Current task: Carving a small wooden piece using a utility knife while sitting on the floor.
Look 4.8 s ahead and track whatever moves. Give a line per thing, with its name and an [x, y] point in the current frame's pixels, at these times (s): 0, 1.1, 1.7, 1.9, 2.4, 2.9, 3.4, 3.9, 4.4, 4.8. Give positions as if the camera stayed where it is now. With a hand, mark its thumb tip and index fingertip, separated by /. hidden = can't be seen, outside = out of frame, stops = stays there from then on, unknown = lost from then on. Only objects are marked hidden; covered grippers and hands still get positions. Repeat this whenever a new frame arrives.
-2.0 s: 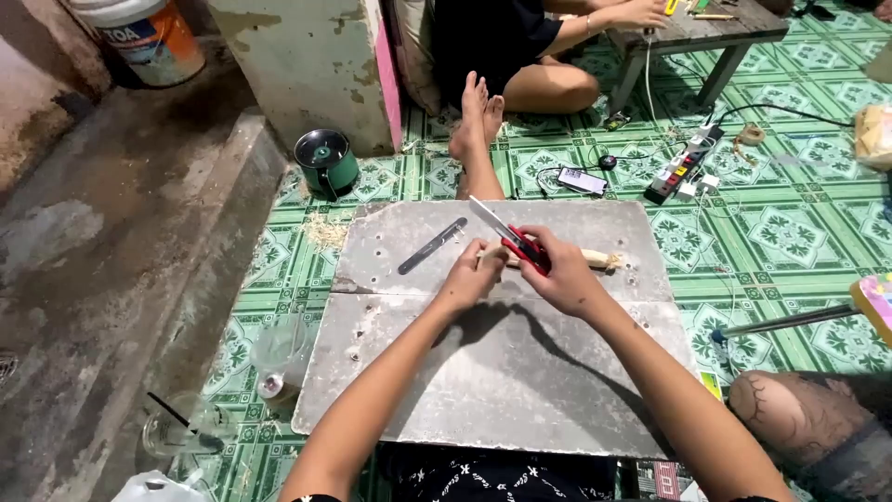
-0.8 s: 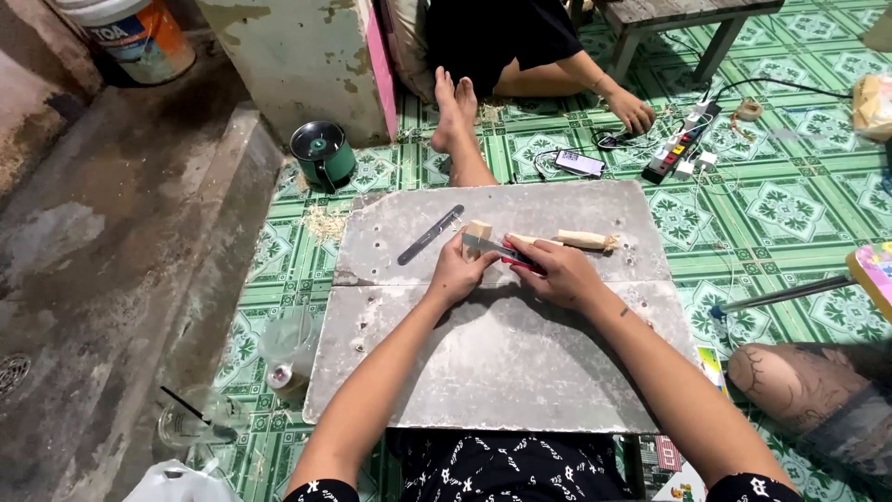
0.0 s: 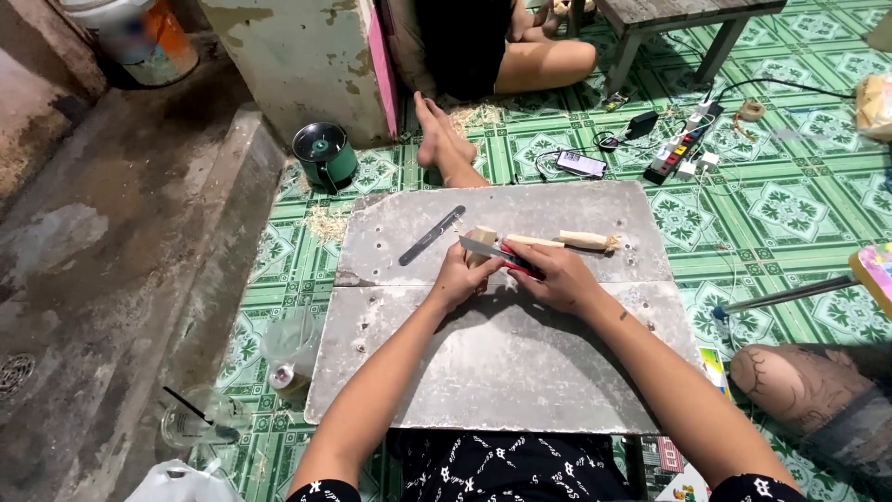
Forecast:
red and black utility knife: [502, 257] [508, 252] [517, 234] [517, 242] [508, 254] [507, 252] [513, 238] [506, 254] [505, 250] [511, 243]
left hand: [505, 258]/[497, 246] [505, 252]/[489, 241] [493, 235]/[481, 243] [492, 240]/[473, 226] [504, 252]/[493, 234] [505, 253]/[482, 234] [502, 239]/[480, 234] [503, 255]/[500, 241] [505, 246]/[488, 245] [496, 241]/[465, 226]
right hand: [510, 273]/[503, 244] [510, 268]/[506, 237] [517, 254]/[518, 224] [518, 259]/[517, 230] [516, 269]/[510, 243] [516, 267]/[510, 239] [514, 259]/[514, 229] [513, 271]/[508, 242] [515, 266]/[512, 240] [516, 263]/[514, 233]

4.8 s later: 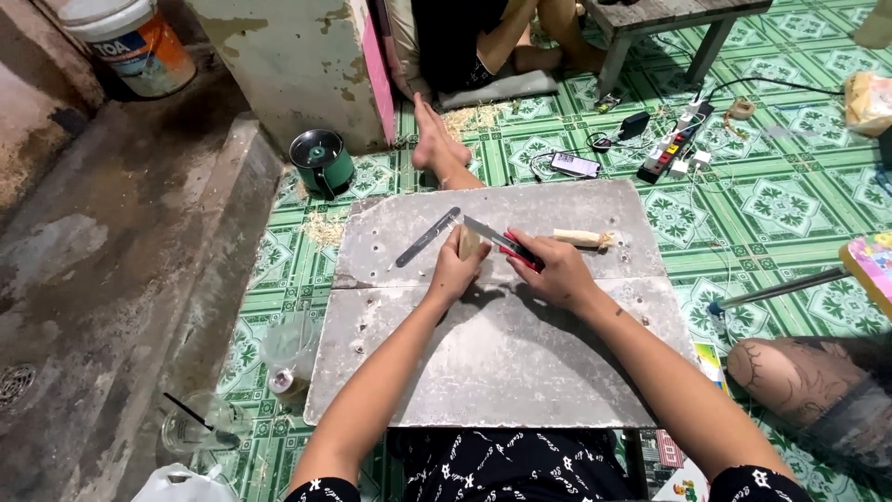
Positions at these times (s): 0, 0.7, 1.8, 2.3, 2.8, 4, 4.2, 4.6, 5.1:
red and black utility knife: [503, 241] [516, 227] [514, 237] [499, 261] [499, 258] [501, 259] [502, 255] [495, 247] [505, 243]
small pale wooden block: [470, 241] [461, 236] [466, 254] [481, 250] [478, 248] [476, 247] [474, 246] [468, 248] [479, 263]
left hand: [489, 240]/[458, 226] [487, 233]/[477, 238] [474, 240]/[469, 234] [503, 267]/[498, 237] [508, 259]/[498, 234] [504, 255]/[491, 241] [503, 252]/[488, 243] [501, 246]/[481, 241] [490, 248]/[485, 235]
right hand: [509, 260]/[506, 231] [514, 248]/[517, 221] [522, 258]/[516, 229] [510, 275]/[502, 249] [508, 273]/[501, 248] [508, 274]/[499, 246] [509, 271]/[503, 244] [506, 266]/[505, 238] [512, 261]/[512, 231]

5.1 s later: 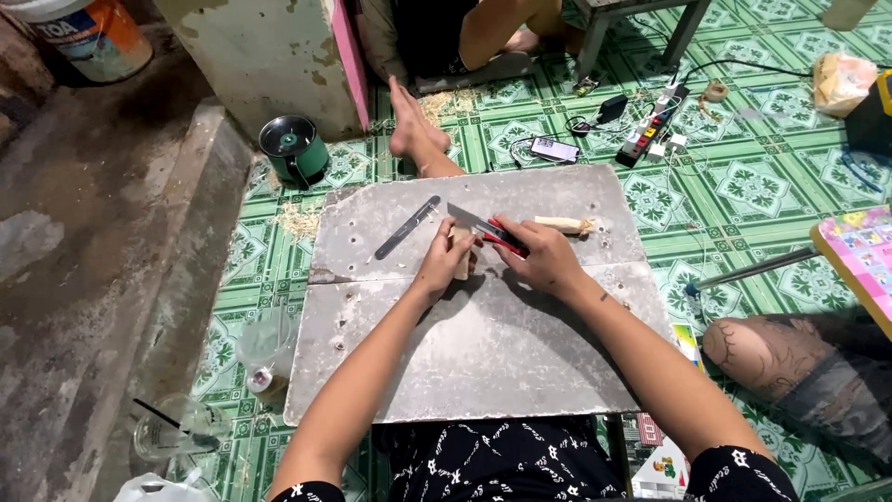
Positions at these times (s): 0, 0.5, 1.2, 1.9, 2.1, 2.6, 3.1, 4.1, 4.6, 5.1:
small pale wooden block: [461, 251] [461, 239] [452, 235] [459, 241] [460, 247] [463, 241] stops
left hand: [472, 235]/[467, 222] [484, 245]/[481, 233] [478, 230]/[466, 231] [472, 246]/[473, 224] [477, 245]/[463, 222] [484, 251]/[474, 217] [485, 242]/[475, 233] [488, 240]/[475, 241] [486, 240]/[471, 230] [485, 236]/[467, 252]
right hand: [495, 248]/[494, 218] [490, 258]/[484, 231] [493, 245]/[494, 219] [490, 253]/[487, 226] [498, 240]/[501, 211] [499, 259]/[493, 235] [497, 256]/[491, 230] [493, 261]/[484, 233] [495, 256]/[491, 231] [498, 256]/[493, 228]

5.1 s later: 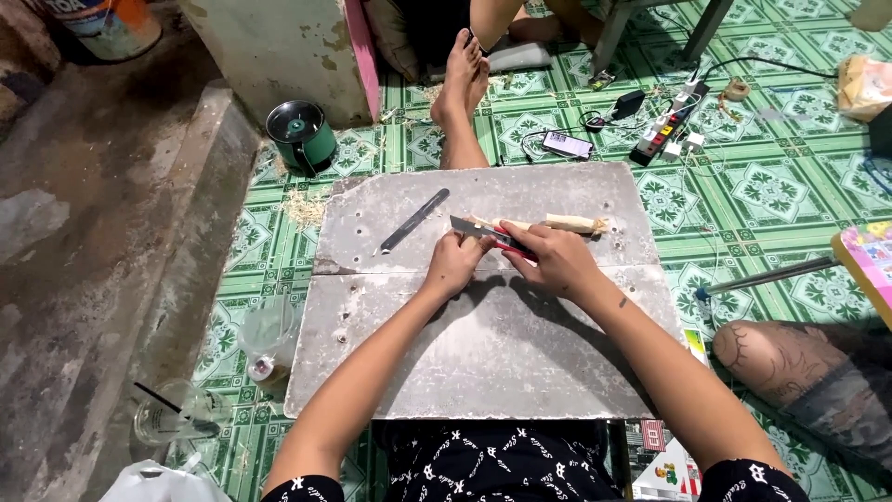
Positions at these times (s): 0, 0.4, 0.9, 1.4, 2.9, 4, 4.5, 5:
red and black utility knife: [493, 237] [497, 229] [492, 241] [491, 237] [505, 228] [525, 205] [521, 210] [496, 242]
left hand: [493, 233]/[474, 249] [491, 233]/[480, 239] [492, 241]/[480, 227] [494, 230]/[478, 251] [484, 244]/[470, 220] [495, 251]/[486, 222] [487, 243]/[475, 217] [497, 246]/[484, 227]
right hand: [506, 254]/[502, 226] [507, 249]/[505, 220] [503, 257]/[498, 230] [504, 255]/[499, 227] [515, 246]/[515, 223] [527, 227]/[531, 207] [525, 230]/[528, 210] [509, 258]/[502, 231]

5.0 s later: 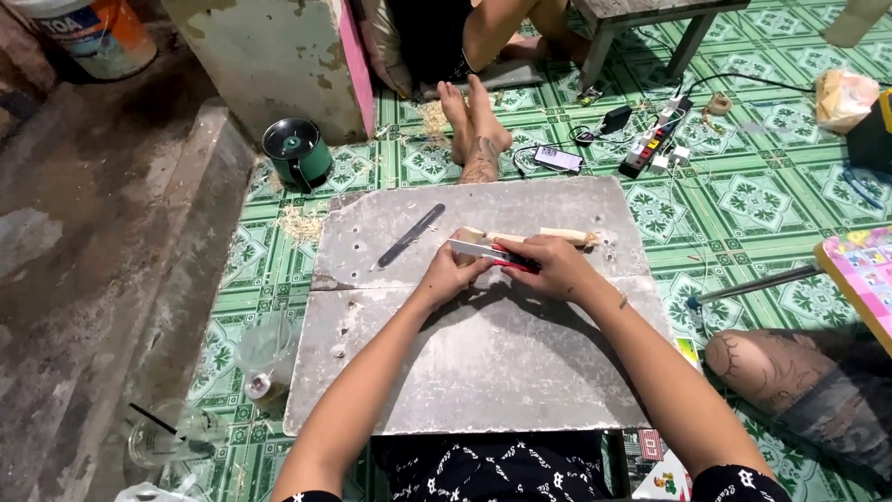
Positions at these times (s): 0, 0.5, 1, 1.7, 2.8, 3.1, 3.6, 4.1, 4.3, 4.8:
red and black utility knife: [493, 255] [491, 250] [491, 244] [491, 251] [489, 250] [490, 250] [496, 233] [490, 251] stops
left hand: [494, 259]/[481, 240] [487, 248]/[471, 252] [491, 241]/[471, 253] [491, 258]/[481, 236] [492, 249]/[476, 240] [492, 249]/[475, 241] [484, 234]/[465, 246] [493, 256]/[483, 228] [494, 256]/[490, 229] [491, 242]/[479, 252]
right hand: [505, 271]/[499, 244] [501, 267]/[495, 239] [501, 265]/[499, 238] [499, 268]/[493, 239] [500, 269]/[495, 241] [500, 268]/[496, 240] [504, 253]/[504, 226] [499, 269]/[495, 239] stops

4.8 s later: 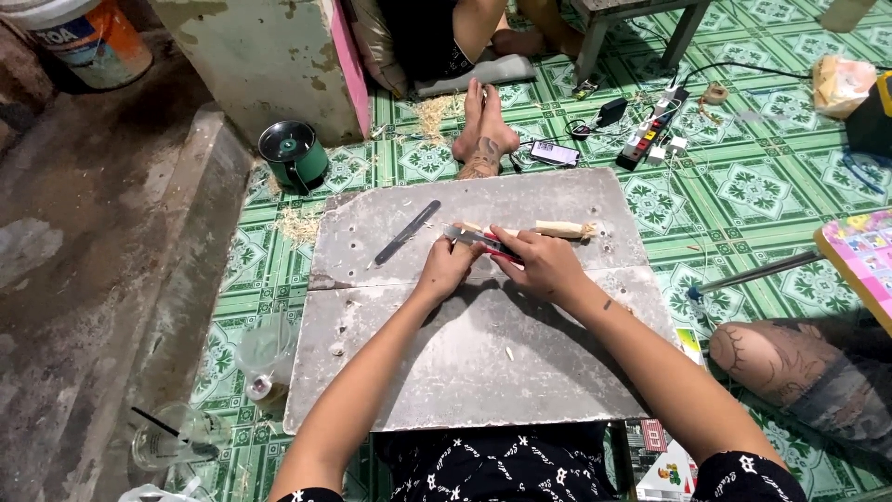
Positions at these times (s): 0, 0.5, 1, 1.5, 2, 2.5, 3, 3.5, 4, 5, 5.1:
left hand: [485, 236]/[473, 247] [477, 248]/[472, 232] [486, 255]/[484, 242] [483, 246]/[475, 258] [482, 236]/[470, 245] [488, 253]/[484, 245] [492, 246]/[474, 258] [481, 234]/[466, 244] [492, 250]/[478, 246] stops

